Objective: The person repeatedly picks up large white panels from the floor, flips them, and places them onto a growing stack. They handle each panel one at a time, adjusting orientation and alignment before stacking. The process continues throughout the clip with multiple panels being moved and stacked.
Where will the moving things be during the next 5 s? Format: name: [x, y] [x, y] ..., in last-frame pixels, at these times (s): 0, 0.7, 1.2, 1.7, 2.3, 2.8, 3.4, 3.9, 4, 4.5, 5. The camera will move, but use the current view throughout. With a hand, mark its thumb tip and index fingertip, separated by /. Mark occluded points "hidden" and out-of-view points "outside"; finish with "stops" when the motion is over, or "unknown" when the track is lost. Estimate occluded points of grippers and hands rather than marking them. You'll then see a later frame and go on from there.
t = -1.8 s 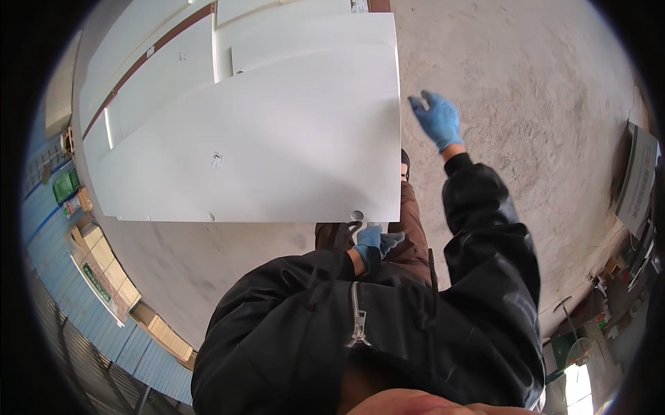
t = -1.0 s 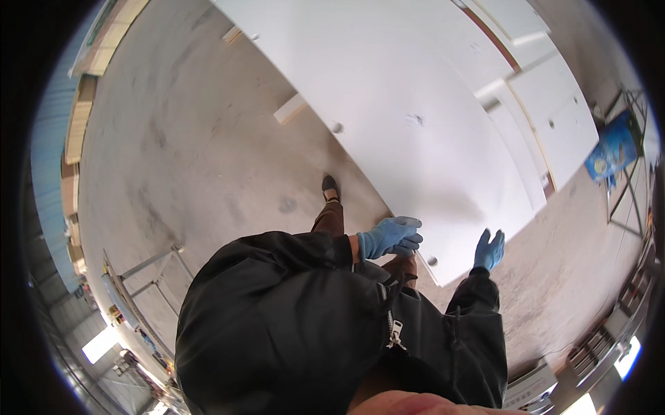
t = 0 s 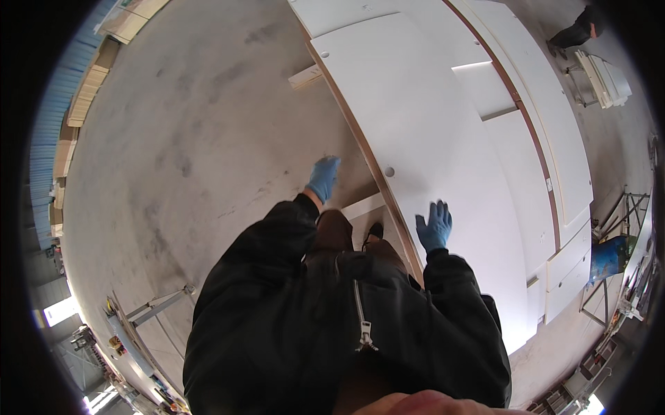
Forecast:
large white panel with hinge holes: [447, 182] [437, 166] [431, 170] [432, 173] [434, 173] [431, 169] [420, 158] [421, 158] [421, 160] [417, 161] [425, 174]
left hand: [337, 157]/[338, 157] [333, 71]/[333, 77] [334, 69]/[337, 76] [333, 76]/[335, 81] [336, 78]/[334, 81] [335, 75]/[334, 78] [318, 55]/[320, 64] [317, 57]/[317, 68] [318, 56]/[317, 67] [320, 51]/[318, 64] [320, 49]/[319, 62]
right hand: [420, 217]/[435, 203] [340, 104]/[360, 83] [342, 99]/[356, 80] [344, 96]/[358, 81] [347, 93]/[357, 79] [346, 92]/[358, 76] [348, 90]/[359, 76] [344, 94]/[357, 78] [343, 95]/[357, 78] [346, 96]/[356, 78] [339, 99]/[348, 88]

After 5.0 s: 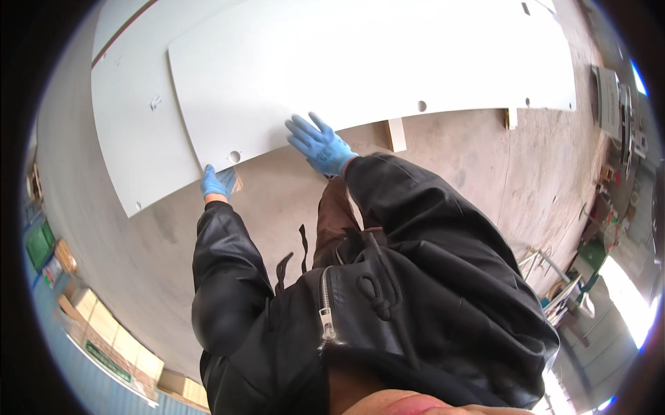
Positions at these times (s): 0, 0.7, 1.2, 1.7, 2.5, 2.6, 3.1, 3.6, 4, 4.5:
large white panel with hinge holes: [379, 57] [466, 37] [466, 37] [466, 37] [466, 37] [466, 37] [480, 59] [500, 60] stops
left hand: [207, 164]/[223, 165] [407, 138]/[399, 130] [510, 143]/[508, 132] [541, 112]/[537, 110] [550, 113]/[545, 119] [548, 112]/[545, 117] [553, 106]/[548, 110] [558, 108]/[555, 115] stops
right hand: [310, 150]/[295, 136] [460, 197]/[466, 188] [517, 201]/[514, 199] [550, 169]/[546, 168] [582, 120]/[579, 117] [585, 113]/[582, 111] [579, 69]/[578, 63] [557, 41]/[554, 33] [554, 40]/[549, 29] [552, 39]/[548, 28]

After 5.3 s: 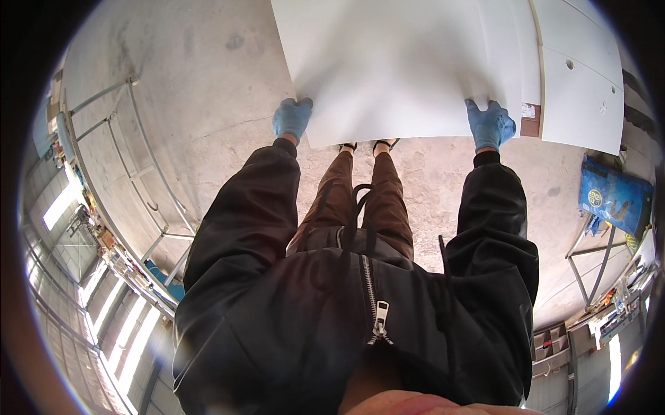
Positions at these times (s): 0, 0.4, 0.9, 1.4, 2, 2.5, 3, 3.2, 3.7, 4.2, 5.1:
large white panel with hinge holes: [395, 36] [394, 42] [391, 44] [373, 10] [358, 13] [360, 4] [362, 4] [361, 3] [384, 26] [387, 5] [380, 2]
left hand: [308, 102]/[300, 110] [306, 102]/[298, 112] [336, 130]/[325, 100] [341, 139]/[340, 109] [291, 105]/[278, 107] [296, 100]/[292, 116] [298, 100]/[292, 117] [294, 102]/[290, 117] [306, 114]/[307, 116] [328, 140]/[323, 132] [329, 143]/[323, 132]
right hand: [468, 102]/[491, 106] [470, 103]/[492, 105] [460, 125]/[480, 100] [460, 134]/[474, 109] [462, 118]/[482, 106] [469, 104]/[483, 106] [468, 104]/[480, 109] [468, 106]/[481, 110] [473, 108]/[489, 110] [367, 128]/[359, 101] [322, 138]/[306, 117]

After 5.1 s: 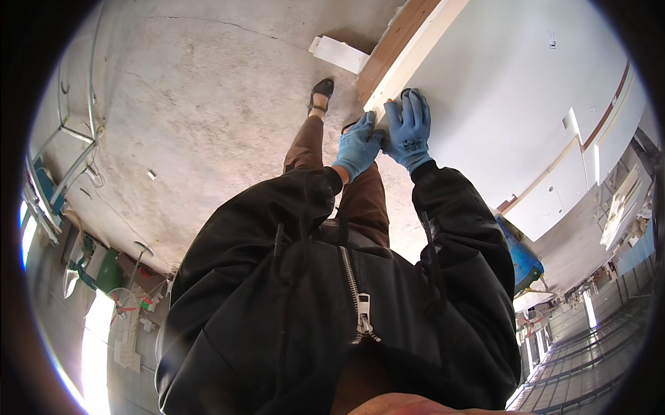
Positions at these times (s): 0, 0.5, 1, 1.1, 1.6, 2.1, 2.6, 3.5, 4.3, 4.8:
large white panel with hinge holes: [514, 78] [515, 74] [511, 77] [511, 78] [506, 83] [498, 101] [535, 89] [523, 119] [525, 51] [485, 51]
left hand: [380, 134]/[372, 115] [374, 132]/[373, 116] [373, 133]/[373, 114] [373, 132]/[373, 114] [373, 130]/[374, 115] [364, 125]/[363, 101] [405, 39]/[397, 40] [425, 38]/[410, 40] [414, 33]/[420, 16] [422, 27]/[441, 11]
right hand: [380, 127]/[390, 101] [374, 128]/[381, 104] [375, 125]/[380, 105] [376, 124]/[380, 105] [376, 121]/[381, 105] [375, 119]/[380, 107] [406, 172]/[424, 174] [359, 112]/[370, 114] [363, 119]/[368, 120] [366, 135]/[365, 131]

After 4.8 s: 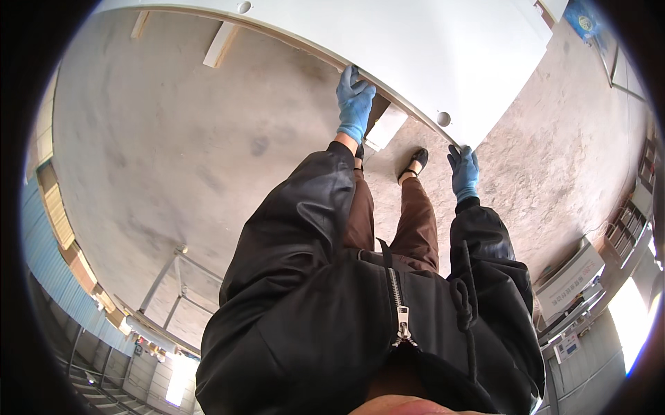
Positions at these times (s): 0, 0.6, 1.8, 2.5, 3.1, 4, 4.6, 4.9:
large white panel with hinge holes: [384, 21] [407, 14] outside [421, 11] [414, 8] [422, 6] [417, 9] [419, 12]
left hand: [373, 89]/[351, 66] [354, 73]/[332, 54] [318, 43]/[304, 36] [322, 45]/[319, 39] [310, 46]/[302, 38] [319, 43]/[312, 37] [312, 39]/[310, 38] [314, 41]/[313, 39]
right hand: [468, 147]/[464, 142] [473, 145]/[468, 140] [452, 146]/[462, 139] [455, 146]/[466, 141] [465, 140]/[475, 135] [465, 140]/[474, 135] [458, 140]/[467, 138] [457, 141]/[464, 138]

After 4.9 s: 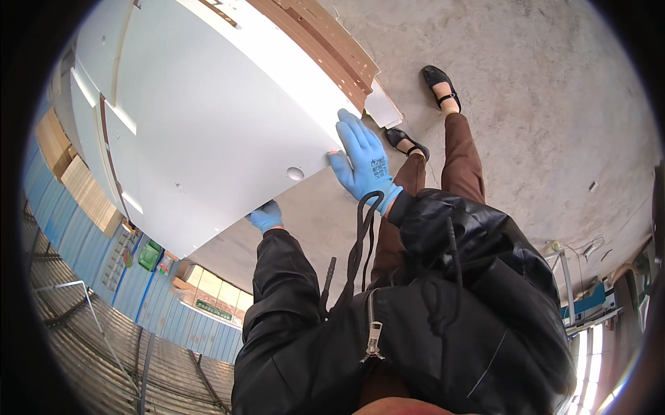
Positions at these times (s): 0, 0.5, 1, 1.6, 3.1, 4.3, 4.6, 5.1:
large white panel with hinge holes: [203, 158] [199, 158] [188, 168] [200, 180] [195, 182] [193, 180] [192, 178] [194, 167]
left hand: [246, 197]/[247, 191] [248, 196]/[244, 192] [254, 203]/[259, 198] [242, 217]/[253, 205] [244, 214]/[261, 200] [246, 214]/[267, 200] [246, 214]/[265, 200] [231, 211]/[238, 214]
right hand: [331, 155]/[341, 125] [332, 154]/[342, 124] [343, 142]/[350, 114] [358, 129]/[386, 115] [147, 134]/[150, 118] [146, 134]/[148, 116] [148, 135]/[149, 115] [150, 77]/[140, 56]

